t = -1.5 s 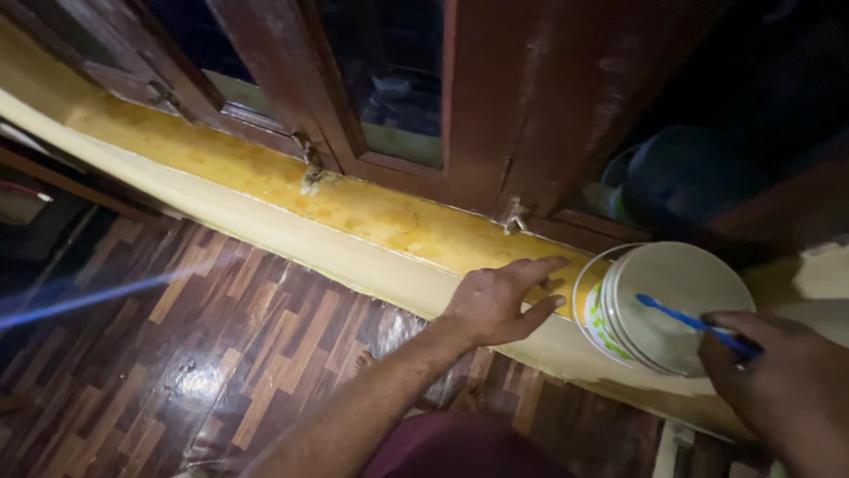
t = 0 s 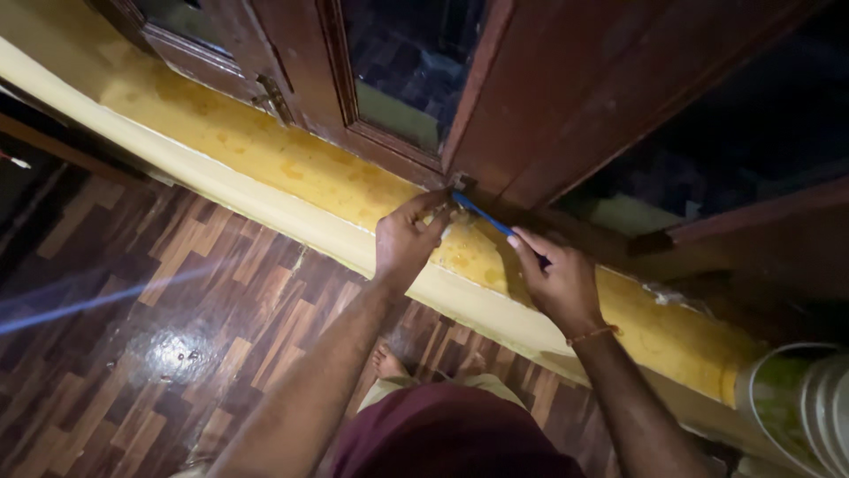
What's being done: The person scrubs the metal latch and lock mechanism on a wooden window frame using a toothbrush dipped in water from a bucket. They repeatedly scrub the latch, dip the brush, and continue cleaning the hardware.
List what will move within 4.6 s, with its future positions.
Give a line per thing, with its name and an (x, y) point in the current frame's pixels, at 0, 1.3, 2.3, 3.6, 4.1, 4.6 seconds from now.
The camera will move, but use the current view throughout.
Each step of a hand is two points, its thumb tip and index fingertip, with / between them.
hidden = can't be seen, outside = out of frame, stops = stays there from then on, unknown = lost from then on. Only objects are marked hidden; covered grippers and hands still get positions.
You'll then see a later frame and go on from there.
blue toothbrush: (501, 228) (518, 228) (523, 220) (521, 196) (500, 204) (543, 167)
left hand: (453, 214)/(444, 194) (465, 226)/(455, 202) (464, 219)/(464, 196) (464, 228)/(452, 192) (463, 237)/(459, 204) (463, 238)/(457, 207)
right hand: (511, 239)/(516, 225) (529, 249)/(530, 234) (545, 241)/(541, 221) (536, 197)/(536, 198) (506, 206)/(506, 209) (545, 176)/(545, 160)

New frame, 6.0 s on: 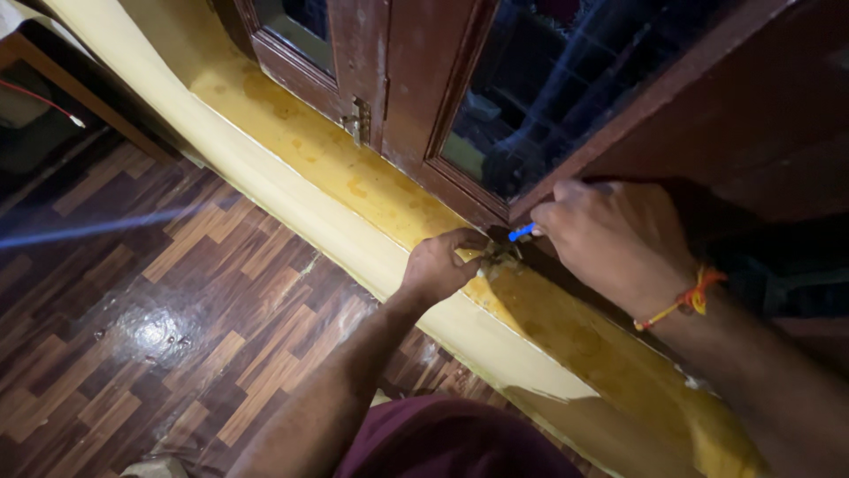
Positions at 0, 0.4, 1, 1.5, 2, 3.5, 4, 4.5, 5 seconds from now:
blue toothbrush: (529, 230) (507, 234) (569, 217) (569, 249) (627, 294) (750, 427) (682, 373) (696, 366) (669, 359)
left hand: (483, 260)/(484, 239) (482, 265)/(486, 239) (484, 263)/(485, 237) (475, 259)/(478, 239) (473, 258)/(485, 240) (587, 365)/(591, 351) (578, 356)/(585, 313) (572, 363)/(580, 308) (570, 360)/(581, 308)
right hand: (544, 216)/(549, 224) (526, 230)/(529, 237) (599, 218)/(604, 228) (579, 267)/(597, 256) (646, 328)/(671, 325) (781, 472)/(792, 447) (700, 404)/(705, 390) (719, 384)/(727, 365) (697, 382)/(702, 365)

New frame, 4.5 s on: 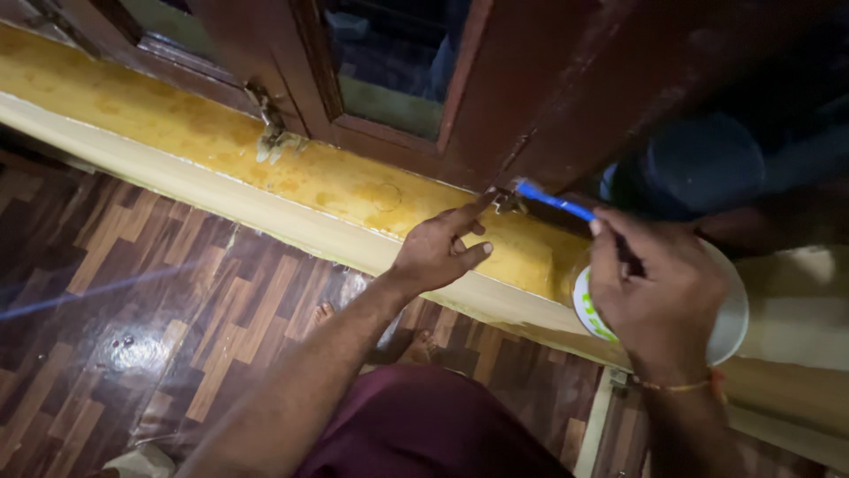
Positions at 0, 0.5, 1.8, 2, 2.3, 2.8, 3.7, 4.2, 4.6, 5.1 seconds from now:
blue toothbrush: (574, 210) (552, 211) (497, 190) (506, 194) (510, 187) (489, 204) (763, 255) (700, 314) (733, 309) (655, 225)
left hand: (488, 250)/(486, 193) (485, 247)/(486, 192) (472, 246)/(476, 224) (475, 240)/(477, 223) (476, 241)/(478, 225) (476, 234)/(477, 223) (515, 235)/(498, 210) (550, 216)/(544, 230) (541, 228)/(538, 230) (538, 237)/(535, 233)
right hand: (598, 220)/(602, 197) (581, 225)/(582, 207) (514, 186)/(520, 189) (539, 199)/(535, 187) (532, 189)/(529, 185) (514, 204)/(510, 194) (798, 263)/(805, 245) (725, 317)/(709, 308) (761, 329)/(763, 313) (675, 240)/(676, 222)

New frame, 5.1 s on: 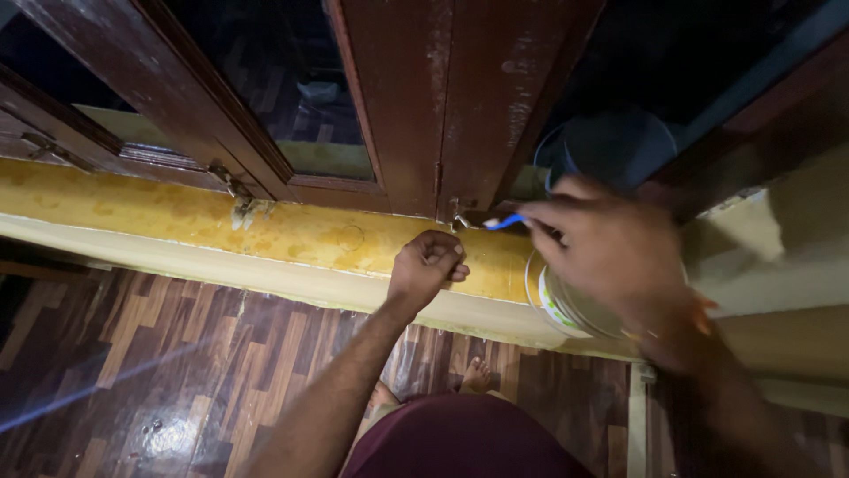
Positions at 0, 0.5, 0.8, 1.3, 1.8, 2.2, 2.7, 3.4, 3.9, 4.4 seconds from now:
blue toothbrush: (515, 219) (481, 222) (477, 217) (486, 196) (476, 214) (479, 181) (474, 212) (560, 215) (623, 282) (608, 285)
left hand: (459, 249)/(459, 245) (464, 253)/(456, 241) (464, 253)/(456, 240) (463, 252)/(456, 242) (463, 252)/(456, 239) (462, 251)/(455, 238) (465, 251)/(458, 238) (464, 250)/(456, 235) (469, 254)/(459, 253) (568, 278)/(532, 304)
right hand: (531, 228)/(532, 213) (489, 218)/(491, 220) (498, 214)/(485, 210) (510, 197)/(499, 192) (495, 212)/(479, 208) (504, 184)/(492, 177) (499, 208)/(482, 203) (575, 234)/(584, 208) (640, 288)/(641, 281) (628, 298)/(633, 282)

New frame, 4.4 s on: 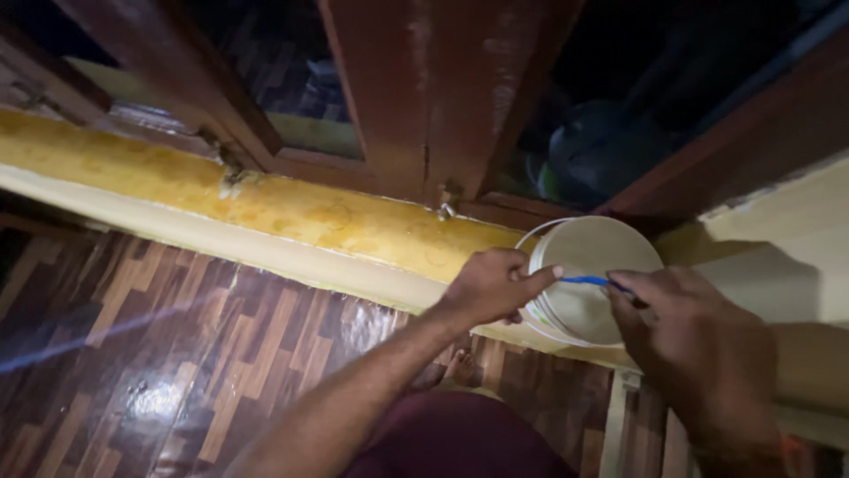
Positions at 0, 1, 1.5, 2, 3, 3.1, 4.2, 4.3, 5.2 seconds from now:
blue toothbrush: (597, 281) (294, 254) (232, 216) (245, 206) (503, 253) (510, 255) (503, 242) stops
small white plastic bucket: (594, 281) (252, 231) (220, 206) (227, 206) (288, 212) stops
left hand: (557, 272)/(520, 296) (254, 246)/(270, 262) (215, 223)/(233, 241) (212, 215)/(227, 243) (325, 298)/(321, 305) (416, 290)/(404, 284) (473, 244)/(460, 236) stops
right hand: (615, 295)/(622, 281) (315, 261)/(313, 241) (256, 228)/(251, 202) (267, 227)/(269, 210) (531, 271)/(534, 248) (535, 271)/(540, 248) (525, 253)/(518, 246) stops

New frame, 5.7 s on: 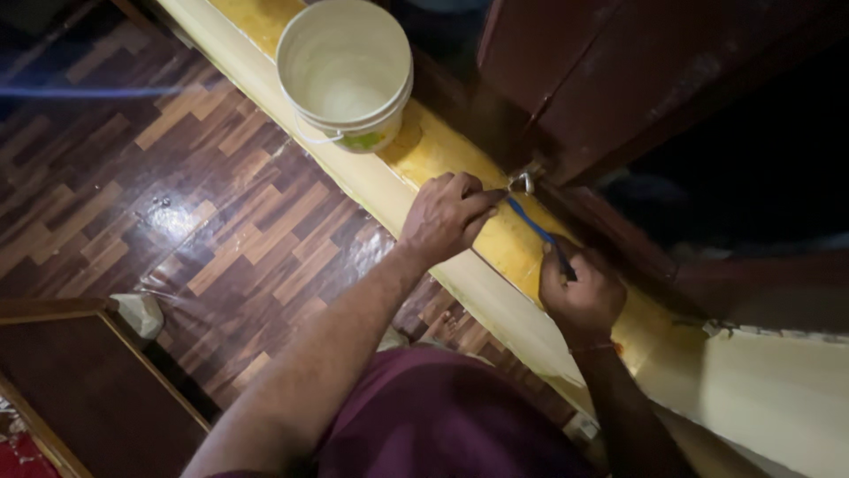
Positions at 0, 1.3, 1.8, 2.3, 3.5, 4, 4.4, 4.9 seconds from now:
blue toothbrush: (543, 235) (568, 290) (565, 292) stops
right hand: (549, 247)/(560, 263) (506, 227)/(503, 199) (506, 226)/(501, 202) (506, 225)/(504, 203) (503, 224)/(498, 203) stops

